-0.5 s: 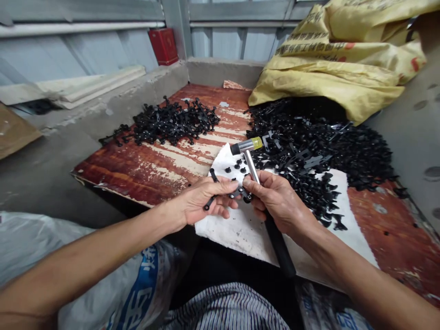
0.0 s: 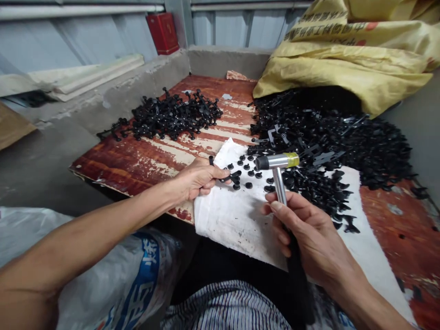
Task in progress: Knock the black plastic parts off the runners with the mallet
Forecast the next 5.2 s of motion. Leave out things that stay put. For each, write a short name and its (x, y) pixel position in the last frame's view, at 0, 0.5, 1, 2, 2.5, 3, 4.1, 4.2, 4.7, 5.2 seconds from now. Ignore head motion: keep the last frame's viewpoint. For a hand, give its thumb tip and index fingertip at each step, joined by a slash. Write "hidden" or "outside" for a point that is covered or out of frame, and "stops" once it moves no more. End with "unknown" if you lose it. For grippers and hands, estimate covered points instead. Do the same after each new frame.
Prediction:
mallet with yellow and black tips: (283, 204) (287, 208) (288, 209) (270, 187) (280, 185) (291, 183) (308, 217) (308, 217) (307, 216) (304, 217)
black plastic branched runner piece: (224, 173) (225, 173) (225, 174) (225, 172) (225, 173) (224, 170) (247, 205) (247, 205) (247, 204) (244, 202)
left hand: (232, 174)/(226, 176) (230, 173)/(223, 172) (231, 174)/(226, 174) (230, 175)/(231, 171) (229, 174)/(227, 172) (228, 169)/(225, 171) (255, 194)/(243, 203) (255, 194)/(243, 202) (252, 193)/(244, 201) (249, 192)/(239, 202)
right hand: (269, 200)/(266, 200) (276, 208)/(271, 206) (277, 208)/(271, 207) (275, 194)/(256, 167) unknown

